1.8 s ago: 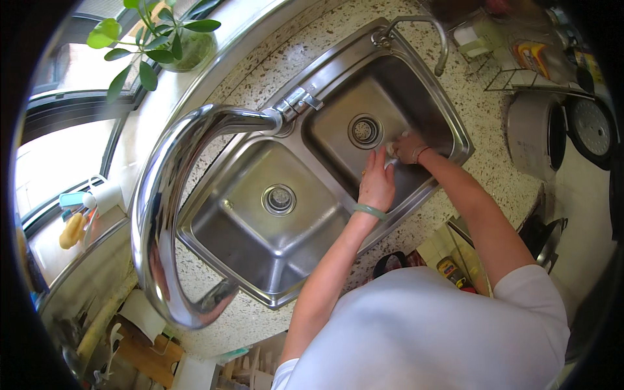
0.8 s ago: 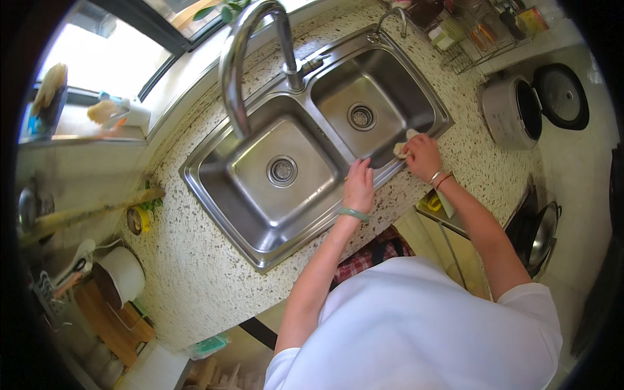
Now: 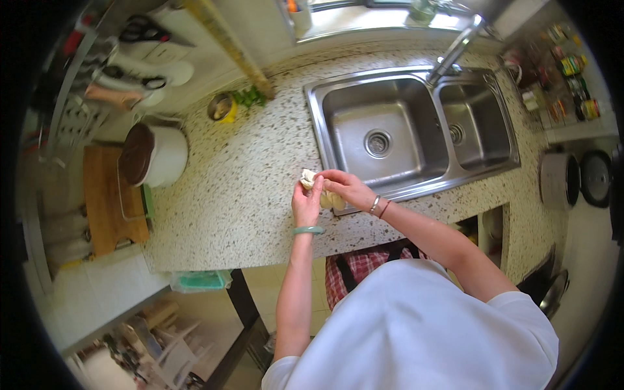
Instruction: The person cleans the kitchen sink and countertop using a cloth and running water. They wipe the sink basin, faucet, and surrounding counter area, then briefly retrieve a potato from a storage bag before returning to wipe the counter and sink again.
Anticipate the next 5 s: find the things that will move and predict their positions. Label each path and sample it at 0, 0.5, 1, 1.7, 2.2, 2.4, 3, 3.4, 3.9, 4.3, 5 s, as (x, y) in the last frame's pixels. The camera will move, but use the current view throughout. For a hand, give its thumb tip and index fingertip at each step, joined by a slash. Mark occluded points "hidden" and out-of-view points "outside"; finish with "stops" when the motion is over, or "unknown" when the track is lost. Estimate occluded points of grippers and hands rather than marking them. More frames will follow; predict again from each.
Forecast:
pale yellow cleaning cloth: (318, 189) (316, 208) (326, 204) (302, 205) (292, 152) (283, 126) (286, 197) (236, 157) (205, 124) (234, 178) (182, 232)
left hand: (315, 178)/(308, 174) (288, 203)/(290, 200) (322, 216)/(317, 211) (316, 238)/(308, 220) (307, 180)/(289, 157) (301, 153)/(281, 131) (309, 232)/(285, 212) (254, 181)/(236, 167) (218, 146)/(204, 134) (256, 202)/(236, 192) (201, 243)/(186, 244)
right hand: (325, 187)/(318, 178) (328, 181)/(331, 188) (324, 196)/(321, 192) (319, 233)/(308, 214) (300, 176)/(294, 154) (293, 149)/(286, 129) (294, 224)/(284, 204) (244, 177)/(235, 162) (214, 140)/(207, 129) (248, 200)/(237, 187) (190, 247)/(182, 240)

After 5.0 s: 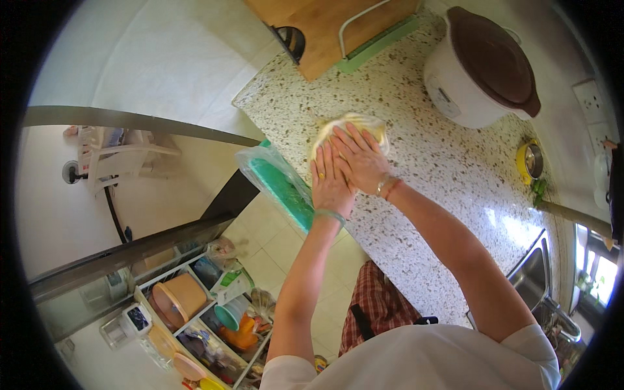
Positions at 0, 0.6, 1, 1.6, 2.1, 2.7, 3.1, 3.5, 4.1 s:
pale yellow cleaning cloth: (349, 134) (292, 96) (347, 149) (436, 282) (447, 306) (465, 331) (479, 350) (475, 341) (451, 306)
left hand: (353, 173)/(333, 147) (300, 117)/(281, 102) (357, 183)/(334, 163) (433, 306)/(425, 292) (437, 328)/(439, 315) (453, 357)/(466, 337) (466, 366)/(482, 356) (460, 355)/(475, 345) (434, 328)/(446, 311)
right hand: (339, 160)/(335, 138) (295, 113)/(290, 97) (353, 180)/(344, 162) (433, 307)/(433, 293) (442, 332)/(446, 317) (460, 349)/(469, 339) (472, 363)/(482, 356) (462, 353)/(475, 344) (442, 328)/(452, 312)

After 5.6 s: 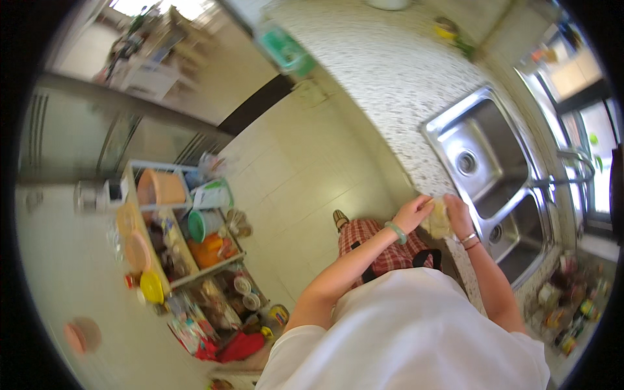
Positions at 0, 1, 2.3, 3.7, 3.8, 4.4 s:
pale yellow cleaning cloth: (438, 217) (209, 245) (162, 268) (234, 220) (234, 220) (244, 229)
left hand: (430, 209)/(427, 196) (212, 245)/(209, 234) (176, 289)/(184, 288) (223, 241)/(228, 239) (225, 239)/(230, 238) (243, 227)/(241, 226)
right hand: (442, 202)/(440, 202) (211, 250)/(198, 249) (167, 265)/(163, 268) (229, 218)/(230, 218) (229, 217)/(230, 217) (241, 223)/(236, 221)

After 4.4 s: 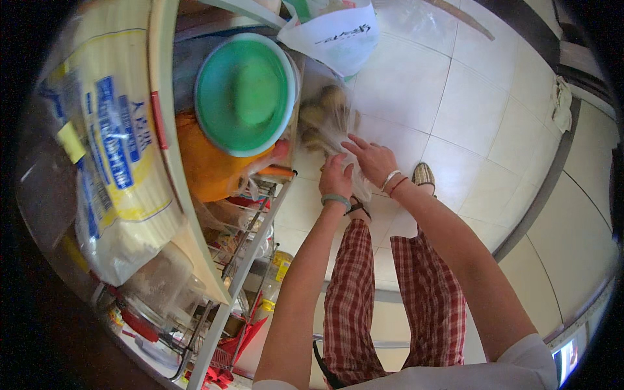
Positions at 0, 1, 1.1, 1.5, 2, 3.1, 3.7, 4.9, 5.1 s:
pale yellow cleaning cloth: (362, 185) (361, 163) (372, 152) (384, 145) (382, 141) (381, 124) (381, 133) (384, 142) (386, 141)
clear plastic bag of potatoes: (329, 121) (324, 129) (327, 128) (331, 134) (324, 135) (331, 134) (327, 139) (340, 137) (345, 127)
left hand: (349, 164)/(344, 154) (315, 192)/(318, 190) (312, 194)/(311, 191) (305, 203)/(292, 192) (297, 192)/(297, 187) (307, 189)/(291, 170) (287, 178)/(277, 175) (338, 126)/(330, 119) (344, 109)/(332, 104)
right hand: (360, 161)/(346, 144) (364, 152)/(366, 145) (371, 141)/(374, 131) (376, 120)/(374, 112) (379, 114)/(372, 116) (376, 97)/(371, 107) (370, 106)/(364, 110) (379, 118)/(370, 116) (385, 114)/(373, 117)

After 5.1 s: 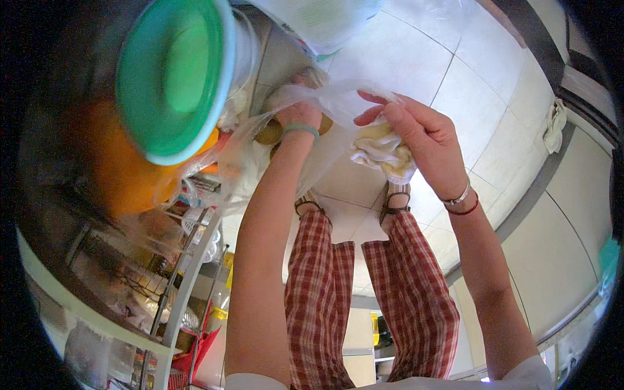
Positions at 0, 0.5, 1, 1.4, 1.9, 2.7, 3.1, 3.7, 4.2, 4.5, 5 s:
pale yellow cleaning cloth: (383, 151) (381, 141) (371, 167) (226, 181) (322, 143) (314, 204) (384, 119) (324, 249) (382, 314) (424, 339) (490, 380)
clear plastic bag of potatoes: (317, 119) (306, 127) (294, 132) (223, 136) (276, 108) (271, 99) (297, 111) (281, 98) (285, 101) stops
round yellow-brown potato: hidden hidden (276, 164) (256, 169) (249, 171) (260, 128) hidden hidden hidden hidden hidden
left hand: (316, 94)/(302, 87) (305, 114)/(285, 89) (250, 156)/(287, 166) (247, 158)/(245, 147) (260, 176)/(218, 154) (270, 127)/(244, 127) (288, 156)/(276, 140) (223, 131)/(217, 129) (264, 248)/(262, 225) (420, 328)/(424, 308) (496, 377)/(502, 358)
right hand: (391, 110)/(368, 111) (390, 98)/(363, 93) (380, 120)/(352, 110) (206, 120)/(193, 120) (327, 87)/(307, 80) (309, 176)/(295, 142) (398, 76)/(378, 75) (327, 219)/(328, 193) (396, 296)/(379, 286) (434, 351)/(438, 321) (496, 382)/(505, 374)

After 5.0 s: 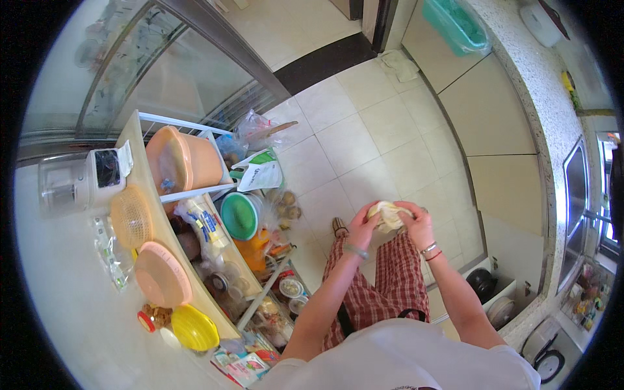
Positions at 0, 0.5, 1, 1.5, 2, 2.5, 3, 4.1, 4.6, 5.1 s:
pale yellow cleaning cloth: (389, 215) (518, 207) (559, 166) (549, 133) (548, 126) (554, 101) (553, 99) outside (503, 49) (537, 144)
left hand: (377, 210)/(378, 202) (509, 202)/(503, 189) (556, 144)/(554, 135) (551, 140)/(553, 136) (545, 144)/(553, 130) (556, 118)/(559, 104) (551, 109)/(557, 102) (461, 2)/outside (508, 64)/(501, 44) (539, 166)/(542, 147)
right hand: (400, 213)/(397, 203) (532, 199)/(529, 188) (574, 172)/(569, 168) (551, 146)/(552, 141) (551, 142)/(553, 133) (559, 116)/(560, 108) (555, 110)/(559, 104) (463, 0)/outside (511, 63)/(507, 49) (545, 167)/(545, 151)

